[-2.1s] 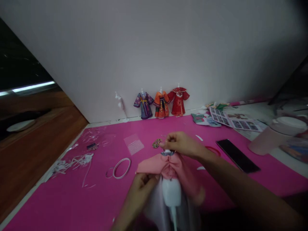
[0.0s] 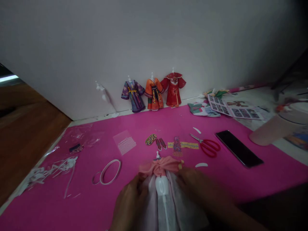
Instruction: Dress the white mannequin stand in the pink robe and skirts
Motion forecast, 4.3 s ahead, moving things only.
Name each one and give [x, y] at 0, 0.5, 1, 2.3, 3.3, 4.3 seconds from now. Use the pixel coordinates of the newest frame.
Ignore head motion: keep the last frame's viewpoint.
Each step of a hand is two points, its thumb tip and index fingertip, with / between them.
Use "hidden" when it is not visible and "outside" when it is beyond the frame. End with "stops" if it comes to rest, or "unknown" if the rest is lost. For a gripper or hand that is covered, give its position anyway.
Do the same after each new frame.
left hand: [146, 186]/[148, 182] [146, 184]/[143, 190] [151, 178]/[151, 183] [155, 198]/[156, 195] [161, 183]/[165, 178] [155, 178]/[156, 183]
right hand: [181, 179]/[180, 182] [177, 173]/[177, 177] [165, 188]/[156, 182] [166, 176]/[166, 179] [170, 174]/[165, 176] [166, 176]/[157, 178]

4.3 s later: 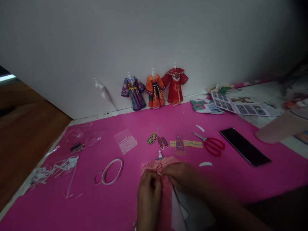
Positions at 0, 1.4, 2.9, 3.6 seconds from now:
left hand: [158, 178]/[159, 184] [161, 178]/[165, 175] [167, 181]/[172, 173] [166, 182]/[172, 174]
right hand: [169, 176]/[160, 178] [170, 178]/[169, 182] [176, 171]/[175, 173] [180, 171]/[173, 167]

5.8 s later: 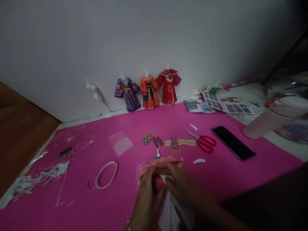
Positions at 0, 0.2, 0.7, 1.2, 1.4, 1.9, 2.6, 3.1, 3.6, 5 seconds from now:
white mannequin in pink robe and skirts: [161, 181] [161, 181] [162, 181] [164, 180] [164, 179] [164, 180] [166, 178] [167, 178] [167, 179] [165, 177]
left hand: [161, 186]/[158, 167] [160, 186]/[160, 167] [160, 185]/[164, 171] [162, 184]/[166, 174] [163, 183]/[165, 172] [163, 186]/[162, 173] [163, 187]/[167, 175] [164, 188]/[167, 175] [164, 187]/[168, 175] [160, 174]/[164, 170]
right hand: [169, 180]/[160, 171] [169, 181]/[162, 173] [178, 205]/[165, 185] [174, 220]/[166, 194] [175, 208]/[164, 182] [190, 173]/[187, 173] [168, 169]/[165, 172] [167, 167]/[166, 169] [168, 169]/[165, 171] [169, 168]/[166, 172]

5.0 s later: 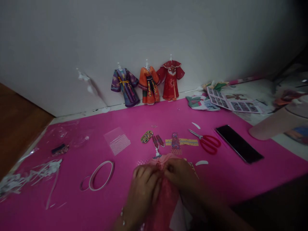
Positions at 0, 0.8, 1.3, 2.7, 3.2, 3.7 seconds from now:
left hand: [159, 178]/[164, 173] [169, 182]/[170, 174] [172, 187]/[172, 175] unknown
right hand: [169, 170]/[166, 174] [188, 165]/[185, 166] [184, 170]/[178, 168] [173, 188]/[163, 185] [172, 188]/[164, 185] [173, 183]/[163, 177]

